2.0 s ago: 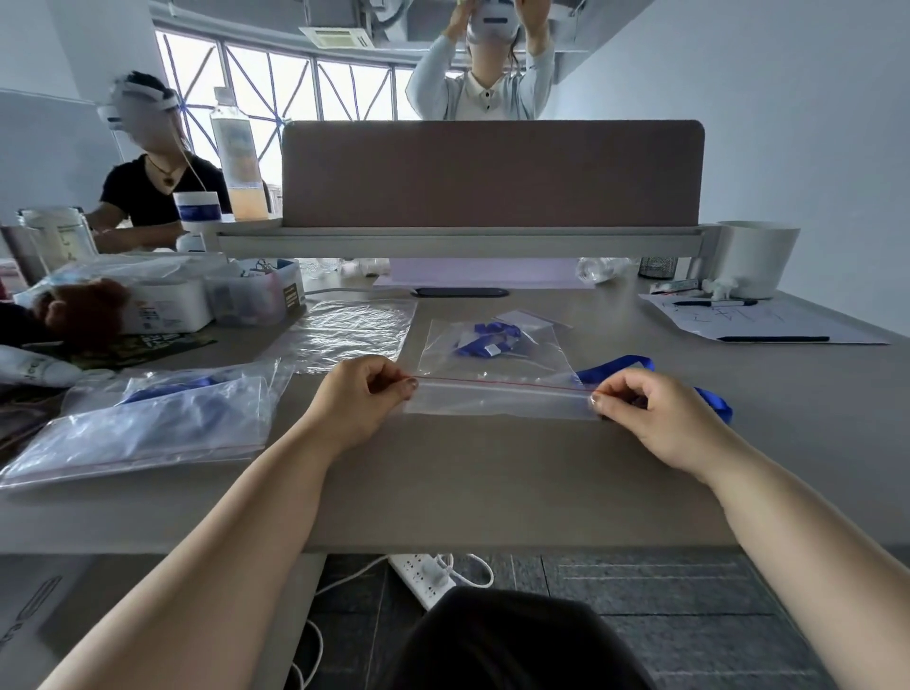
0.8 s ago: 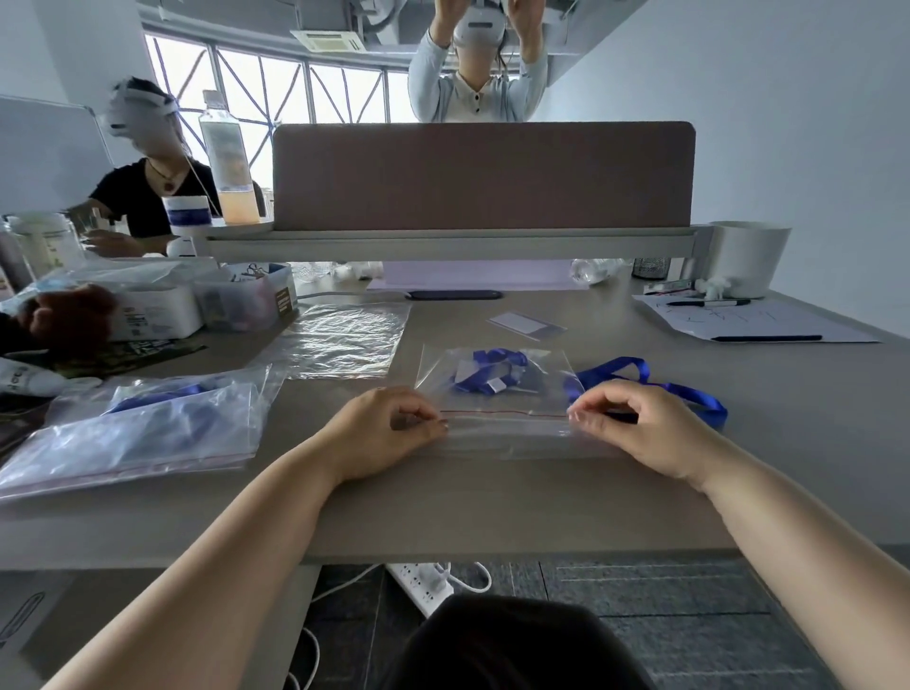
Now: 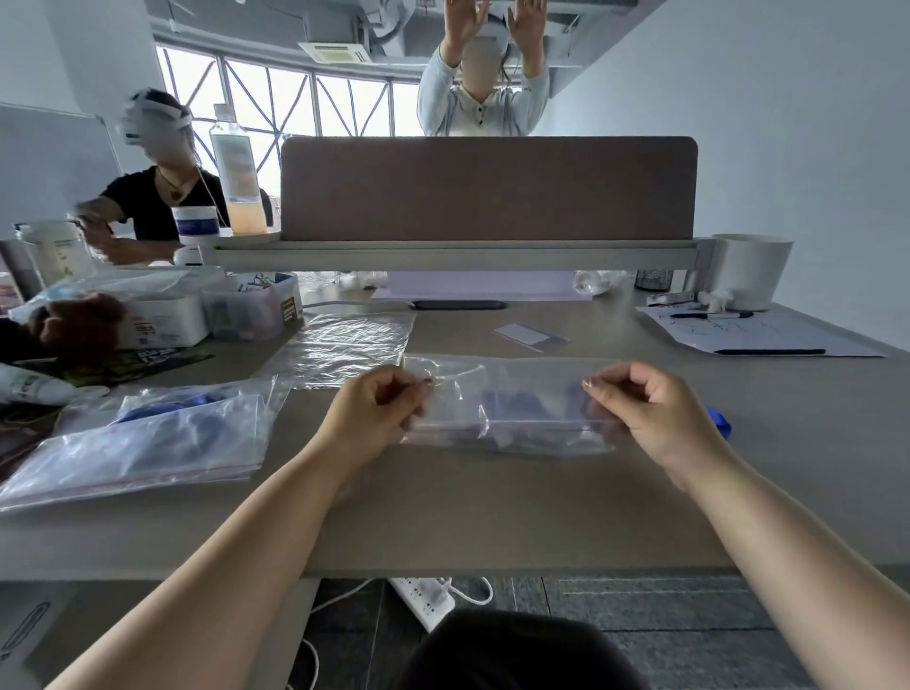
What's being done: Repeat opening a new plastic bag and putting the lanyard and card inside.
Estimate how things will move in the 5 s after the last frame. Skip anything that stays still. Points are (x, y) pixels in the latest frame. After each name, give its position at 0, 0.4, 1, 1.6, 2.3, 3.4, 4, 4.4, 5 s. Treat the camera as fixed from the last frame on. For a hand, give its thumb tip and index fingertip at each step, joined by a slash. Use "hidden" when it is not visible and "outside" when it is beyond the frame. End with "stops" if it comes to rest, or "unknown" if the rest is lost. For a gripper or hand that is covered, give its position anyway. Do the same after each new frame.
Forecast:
clear zip bag packed with blue lanyard: (506, 405) (505, 425) (513, 422) (501, 412) (189, 394) (172, 434) stops
clear zip bag with red seal: (341, 350) (341, 350) (341, 350) (341, 350) (341, 350) (371, 358) (469, 358) (474, 349) (492, 355)
left hand: (428, 386)/(427, 397) (437, 399)/(414, 399) (431, 397)/(424, 397) (429, 393)/(410, 355) (74, 358)/(61, 352) (319, 386)/(318, 362) (489, 400)/(494, 399) (496, 386)/(498, 389) (509, 391)/(513, 395)
right hand: (588, 385)/(587, 389) (556, 407)/(576, 411) (569, 397)/(568, 390) (568, 383)/(571, 374) (267, 356)/(279, 346) (411, 407)/(410, 393) (548, 395)/(544, 393) (535, 363)/(535, 389) (521, 384)/(515, 391)

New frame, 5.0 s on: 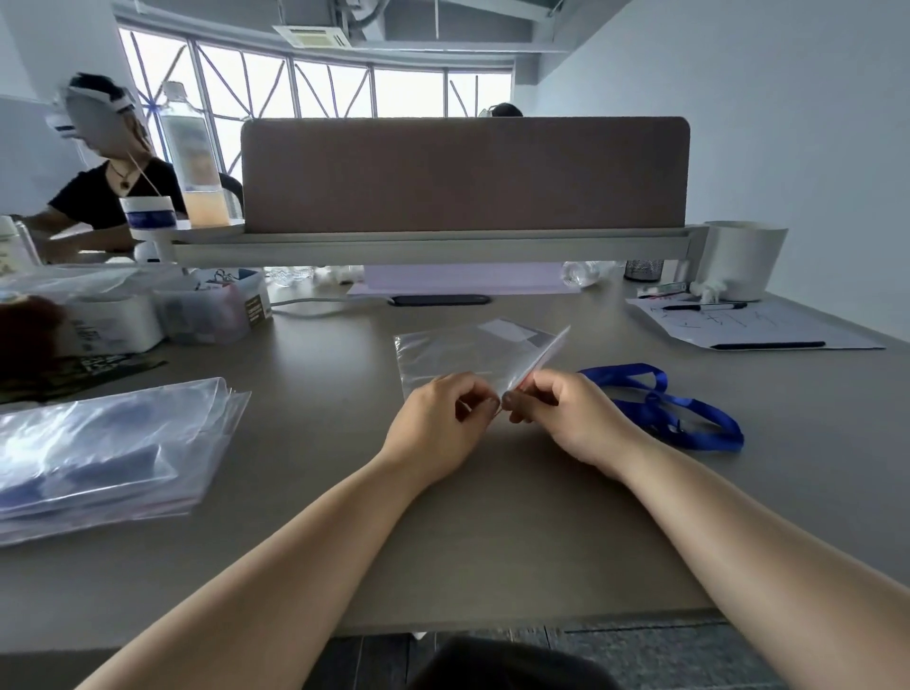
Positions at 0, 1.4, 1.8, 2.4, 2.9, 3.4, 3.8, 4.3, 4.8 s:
clear zip bag with red seal: (472, 359) (452, 335) (428, 330) (476, 336) (474, 343) stops
white card in clear holder: (512, 331) (512, 331) (511, 338) (507, 407) (521, 424) (525, 443) (514, 451) (501, 446) (501, 453)
blue lanyard: (665, 407) (665, 407) (665, 407) (665, 407) (624, 377) (603, 385) (606, 392) (661, 408) (673, 409)
left hand: (491, 400)/(496, 404) (400, 331)/(400, 332) (365, 323)/(363, 322) (475, 380)/(477, 366) (524, 425)/(524, 402) (542, 454)/(527, 395) (536, 461)/(509, 389) (517, 418)/(517, 387) (536, 411)/(537, 403)
right hand: (504, 392)/(498, 399) (512, 367)/(523, 344) (509, 366)/(514, 354) (578, 413)/(570, 390) (638, 385)/(633, 378) (607, 371)/(589, 362) (589, 394)/(569, 381) (572, 391)/(560, 386) (561, 386)/(552, 375)

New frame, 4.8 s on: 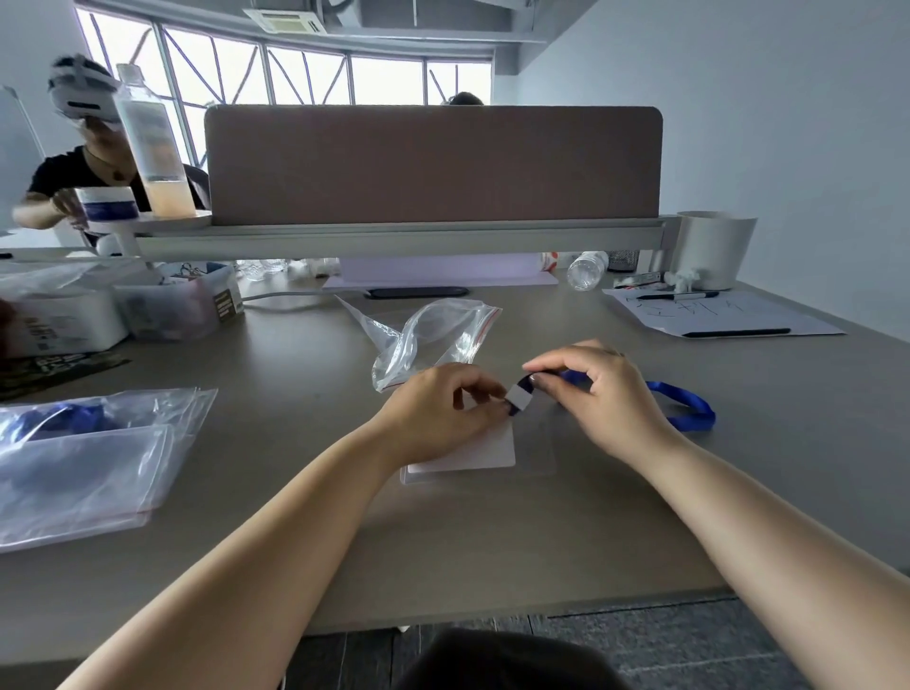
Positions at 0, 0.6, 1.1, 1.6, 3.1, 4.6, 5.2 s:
white card in clear holder: (473, 445) (456, 392) (476, 400) (496, 410) (479, 402) (442, 339) (481, 398)
blue lanyard: (640, 397) (620, 398) (566, 410) (555, 384) (500, 397) (467, 345) (511, 392)
left hand: (508, 403)/(510, 395) (456, 339)/(455, 336) (476, 369)/(475, 351) (508, 377)/(509, 366) (492, 365)/(495, 357) (416, 320)/(424, 304) (486, 367)/(502, 357)
right hand: (534, 377)/(524, 366) (530, 382)/(522, 387) (497, 403)/(499, 406) (522, 354)/(536, 347) (513, 373)/(514, 370) (505, 424)/(508, 423) (522, 365)/(528, 361)

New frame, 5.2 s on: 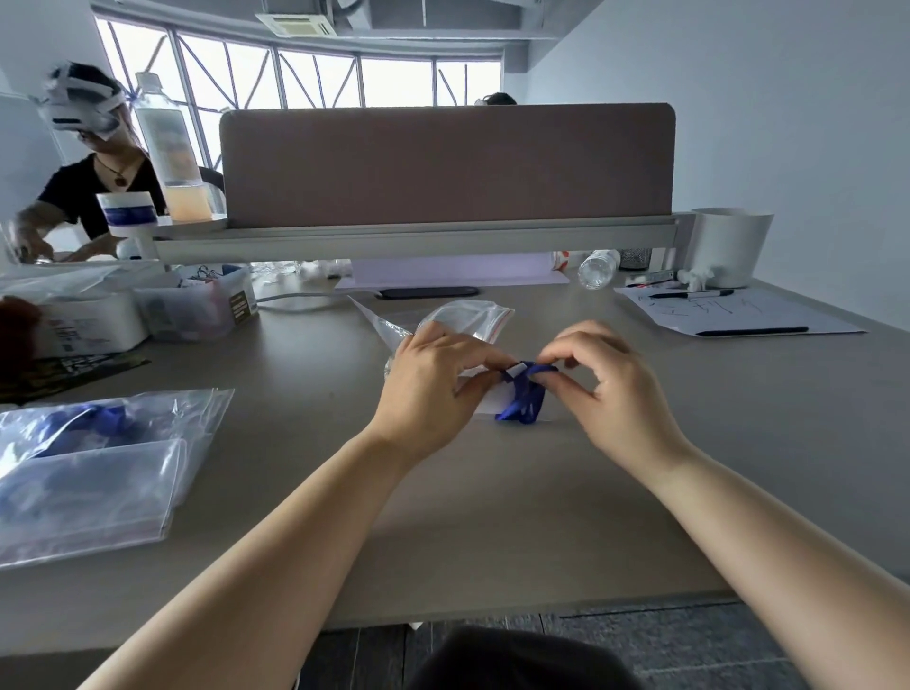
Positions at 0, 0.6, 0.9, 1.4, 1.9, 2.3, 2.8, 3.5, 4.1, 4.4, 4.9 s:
clear zip bag with red seal: (444, 322) (444, 322) (444, 322) (444, 322) (444, 322) (444, 322) (439, 335) (440, 335) (430, 339) (429, 344) (425, 348)
white card in clear holder: (493, 398) (490, 405) (492, 405) (491, 403) (479, 404) (480, 429) (499, 393) (481, 351) (449, 361) (430, 366) (415, 363)
blue lanyard: (523, 393) (528, 398) (533, 402) (532, 398) (525, 394) (525, 421) (539, 400) (502, 365) (475, 361) (453, 371) (434, 370)
left hand: (498, 367)/(514, 358) (496, 369)/(519, 360) (494, 370)/(517, 361) (489, 368)/(507, 358) (488, 362)/(481, 337) (502, 388)/(477, 331) (420, 354)/(420, 322) (446, 341)/(463, 340) (456, 345)/(470, 342) (455, 360)/(456, 351) (396, 381)/(402, 377)
right hand: (534, 365)/(540, 361) (543, 366)/(556, 355) (542, 379)/(542, 366) (559, 382)/(553, 364) (536, 366)/(535, 365) (527, 381)/(515, 369) (550, 367)/(541, 361) (533, 343)/(522, 347) (489, 367)/(475, 355) (503, 376)/(486, 368) (530, 370)/(506, 340)

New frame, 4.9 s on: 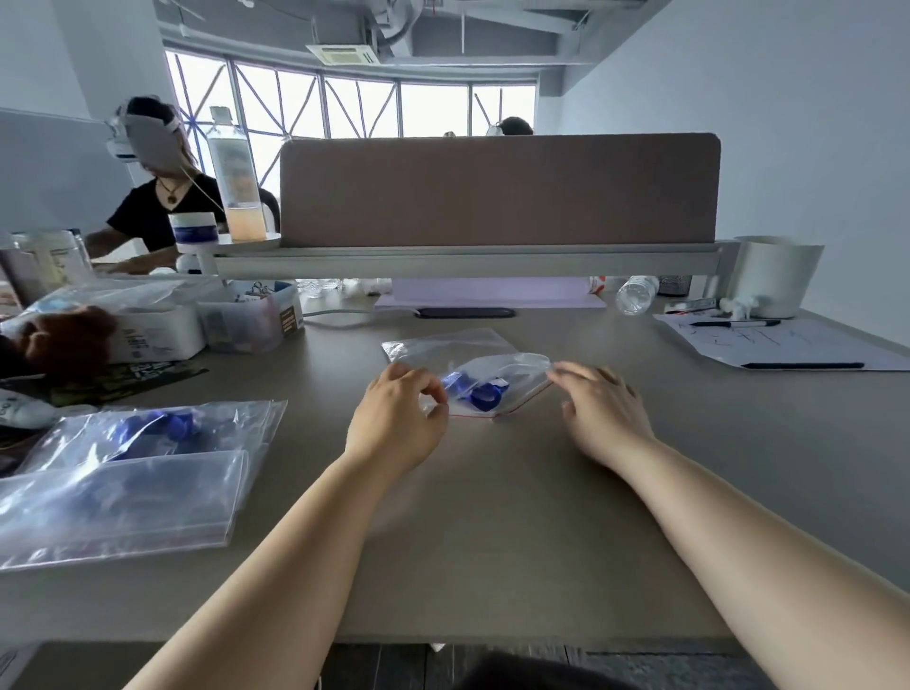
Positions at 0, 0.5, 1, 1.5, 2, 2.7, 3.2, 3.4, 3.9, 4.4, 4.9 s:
clear zip bag with red seal: (469, 370) (528, 328) (545, 272) (543, 317) (548, 217) (560, 422) (548, 416) (552, 415) (546, 422) (547, 426) (545, 431)
white card in clear holder: (458, 384) (513, 359) (529, 421) (574, 451) (560, 283) (568, 372) (562, 364) (559, 360) (555, 355) (552, 358) (545, 359)
blue lanyard: (476, 391) (517, 364) (464, 407) (509, 442) (520, 276) (530, 371) (524, 363) stops
left hand: (441, 401)/(446, 397) (439, 276)/(436, 255) (404, 65)/(418, 56) (433, 121)/(434, 121) (446, 148)/(450, 144) (489, 424)/(484, 444) (527, 432)/(517, 389) (537, 426)/(520, 390) (535, 393)/(520, 356) (527, 367)/(515, 340) (524, 370)/(509, 348)
right hand: (571, 396)/(547, 365) (600, 262)/(593, 265) (694, 67)/(699, 51) (672, 133)/(675, 136) (655, 163)/(664, 162) (651, 426)/(660, 442) (584, 428)/(581, 385) (581, 411)/(581, 374) (556, 392)/(559, 361) (542, 370)/(546, 344) (539, 374)/(544, 351)

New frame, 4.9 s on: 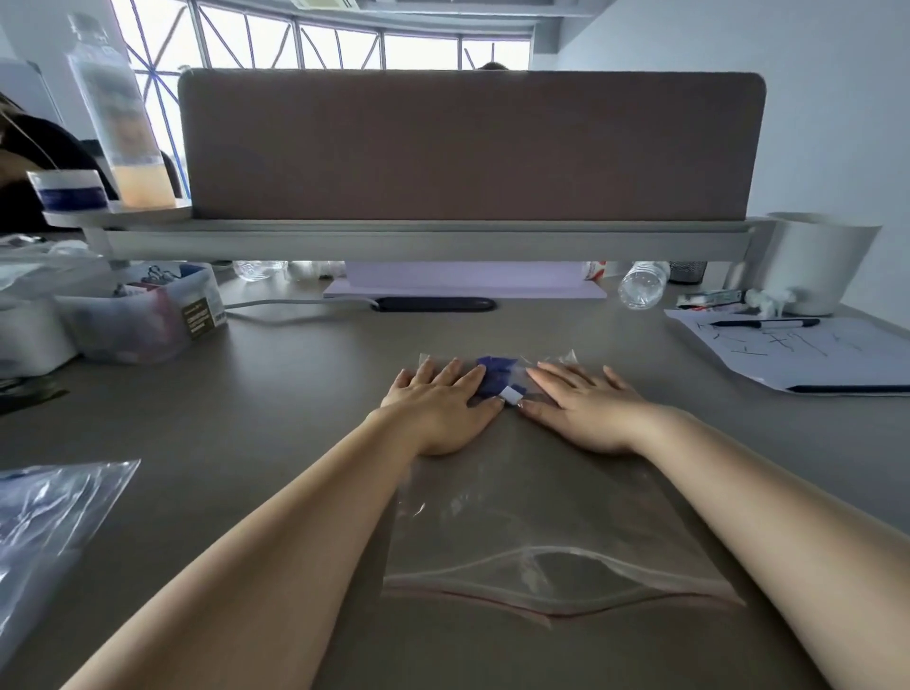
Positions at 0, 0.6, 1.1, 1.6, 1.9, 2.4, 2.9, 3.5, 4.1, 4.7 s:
clear zip bag with red seal: (526, 484) (526, 474) (516, 472) (526, 465) (523, 456) (527, 459) (527, 459) (523, 459) (523, 457) (533, 494)
white card in clear holder: (529, 378) (539, 381) (545, 416) (551, 427) (546, 425) (550, 430) (546, 430) (545, 428) (550, 423) (554, 458)
blue lanyard: (496, 378) (492, 380) (490, 415) (490, 428) (487, 427) (487, 430) (486, 431) (486, 428) (489, 423) (489, 454)
left hand: (499, 395)/(482, 359) (454, 344)/(457, 333) (510, 652)/(496, 516) (471, 541)/(474, 536) (471, 547)/(464, 543) (483, 557)/(476, 556) (493, 567)/(485, 562) (467, 557)/(461, 563) (418, 526)/(409, 556) (398, 517)/(390, 525)
right hand: (520, 401)/(528, 364) (574, 360)/(556, 338) (587, 589)/(565, 517) (523, 617)/(537, 510) (553, 553)/(554, 529) (530, 564)/(536, 544) (523, 570)/(525, 556) (550, 566)/(549, 551) (708, 553)/(711, 550) (715, 525)/(720, 535)

